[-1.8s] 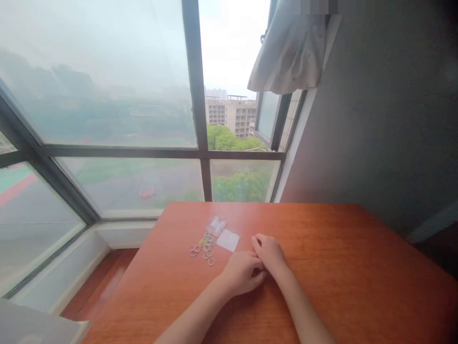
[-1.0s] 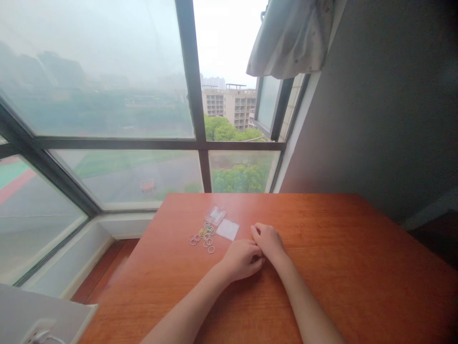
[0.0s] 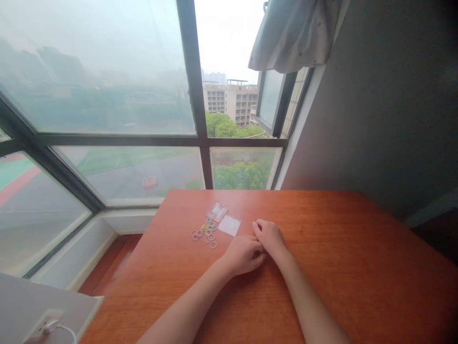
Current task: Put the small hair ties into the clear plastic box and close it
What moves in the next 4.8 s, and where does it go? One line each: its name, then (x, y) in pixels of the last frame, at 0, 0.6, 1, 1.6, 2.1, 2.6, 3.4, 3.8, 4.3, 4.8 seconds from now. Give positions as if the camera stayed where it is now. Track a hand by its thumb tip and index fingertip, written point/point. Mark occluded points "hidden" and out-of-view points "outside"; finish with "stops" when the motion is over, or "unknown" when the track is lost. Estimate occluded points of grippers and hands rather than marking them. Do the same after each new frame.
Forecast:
clear plastic box: (218, 212) (218, 212) (218, 212) (218, 212) (218, 212) (220, 213) (254, 224) (242, 218) (229, 220) (235, 229)
clear plastic lid: (229, 226) (229, 226) (229, 226) (229, 226) (229, 226) (236, 230) (265, 235) (263, 237) stops
left hand: (262, 256)/(260, 260) (262, 257)/(261, 261) (261, 257)/(260, 261) (259, 257)/(259, 260) (210, 212)/(212, 210) (213, 213)/(215, 213) (250, 237)/(253, 232) (236, 222)/(238, 223) (226, 227)/(227, 229) (227, 236)/(228, 240)
right hand: (255, 223)/(257, 232) (255, 224)/(257, 232) (255, 223)/(258, 232) (255, 224)/(257, 232) (244, 230)/(241, 221) (248, 229)/(246, 231) (273, 224)/(263, 220) (268, 224)/(260, 223) (268, 224)/(262, 223) (268, 223)/(268, 223)

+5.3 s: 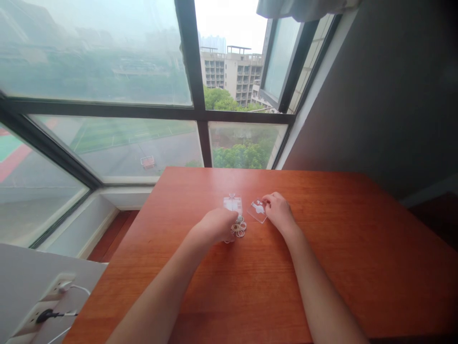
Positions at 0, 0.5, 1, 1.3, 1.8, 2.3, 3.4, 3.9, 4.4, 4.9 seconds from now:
bunch of small colorful hair ties: (238, 227) (241, 228) (244, 229) (238, 229) (237, 229) (234, 232) (232, 236) stops
white hair tie: hidden hidden (251, 267) (251, 267) (251, 271) (241, 223) hidden hidden hidden (243, 227)
left hand: (228, 238)/(232, 230) (235, 222)/(238, 221) (238, 228)/(235, 232) (229, 222)/(233, 223) (227, 225)/(230, 227) (232, 230)/(233, 231) (231, 227)/(232, 229) (231, 222)/(230, 229) (224, 193)/(223, 195) (225, 193)/(226, 195)
right hand: (268, 204)/(262, 202) (261, 203)/(254, 202) (262, 202)/(255, 201) (263, 202)/(256, 199) (257, 274)/(252, 265) (242, 231)/(239, 231) (242, 231)/(239, 229) (242, 228)/(240, 229) (244, 222)/(244, 225) (244, 218)/(244, 220)

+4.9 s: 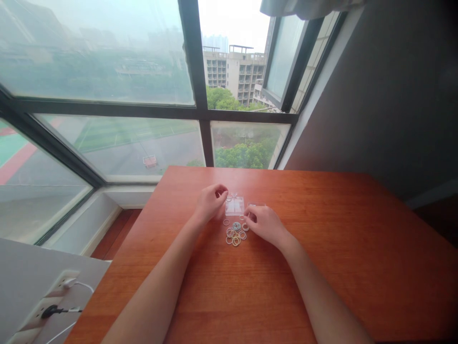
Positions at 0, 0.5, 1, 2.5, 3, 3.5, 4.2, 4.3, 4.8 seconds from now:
pale yellow hair tie: (243, 217) (246, 202) (237, 194) hidden hidden hidden hidden hidden hidden
pale blue hair tie: hidden hidden hidden (238, 227) (238, 228) (247, 208) (231, 192) (230, 195) hidden
left hand: (228, 193)/(228, 194) (244, 205)/(245, 205) (235, 197)/(235, 199) (226, 195)/(228, 195) (226, 196)/(229, 196) (240, 200)/(243, 199) (228, 195)/(229, 195) stops
right hand: (247, 217)/(246, 220) (250, 205)/(250, 207) (249, 209)/(247, 210) (243, 230)/(239, 232) (242, 229)/(242, 234) (247, 209)/(246, 210) (250, 207)/(248, 208) (248, 208)/(246, 210) (243, 222)/(242, 225)

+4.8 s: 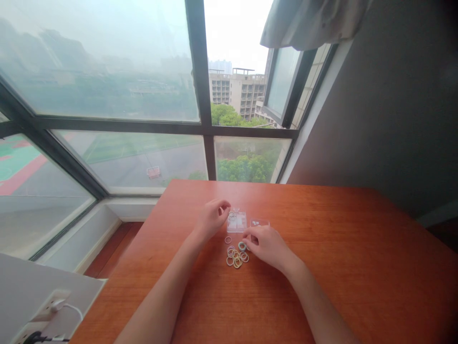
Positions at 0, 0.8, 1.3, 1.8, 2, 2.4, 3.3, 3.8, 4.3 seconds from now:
pastel hair tie: (244, 240) (246, 230) (249, 219) (247, 217) (235, 208) (233, 211) hidden hidden hidden
pastel hair tie: hidden hidden hidden hidden hidden hidden (240, 242) (249, 221) (242, 214)
left hand: (228, 209)/(230, 209) (229, 211)/(233, 211) (250, 223)/(250, 224) (245, 217)/(245, 219) (233, 208)/(233, 211) (229, 209)/(230, 209) (230, 210)/(233, 211) (247, 222)/(249, 224) (241, 213)/(241, 215)
right hand: (246, 240)/(245, 243) (248, 232)/(247, 234) (252, 220)/(253, 224) (253, 220)/(253, 224) (253, 221)/(253, 224) (252, 222)/(251, 225) (245, 243)/(244, 245) (250, 222)/(250, 226) (252, 221)/(252, 224)

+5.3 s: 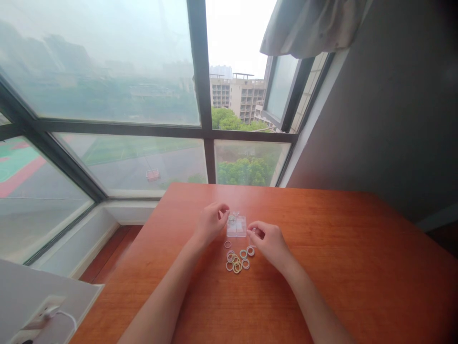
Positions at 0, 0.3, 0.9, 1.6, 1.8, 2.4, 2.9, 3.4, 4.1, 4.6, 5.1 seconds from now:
pastel hair tie: hidden hidden (242, 253) (249, 226) (249, 226) (230, 210) hidden hidden hidden hidden hidden
pale pink hair tie: hidden hidden hidden (243, 255) (243, 255) (243, 255) (243, 255) (243, 255) (243, 256) (251, 229) (250, 227)
left hand: (227, 213)/(229, 212) (226, 212)/(228, 212) (228, 214)/(232, 214) (249, 227)/(248, 228) (248, 228)/(247, 229) (229, 209)/(229, 211) (228, 214)/(228, 215) (225, 214)/(227, 213) (229, 216)/(232, 216) (236, 219)/(238, 219) (248, 229)/(248, 231)
right hand: (250, 233)/(248, 234) (249, 245)/(245, 248) (248, 252)/(244, 255) (252, 227)/(252, 229) (252, 228)/(251, 229) (252, 229)/(251, 230) (251, 231)/(249, 231) (250, 234)/(248, 235) (248, 254)/(245, 257) (252, 229)/(250, 230) (253, 228)/(252, 230)

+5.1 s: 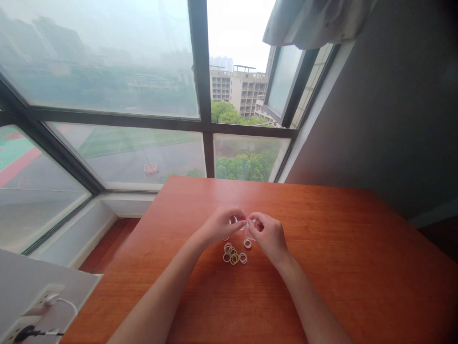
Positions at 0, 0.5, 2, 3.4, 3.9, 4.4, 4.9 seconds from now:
yellow hair tie: hidden hidden (233, 252) (234, 250) (238, 247) (240, 243) (248, 222)
left hand: (245, 223)/(245, 225) (241, 221)/(242, 224) (224, 207)/(226, 208) (225, 210)/(226, 212) (225, 211)/(226, 212) (226, 212)/(227, 213) (228, 212)/(229, 214)
right hand: (250, 222)/(249, 223) (251, 223)/(249, 223) (250, 224)/(248, 225) (238, 249)/(233, 253) (242, 245)/(240, 248) (244, 242)/(243, 244) (249, 221)/(248, 224)

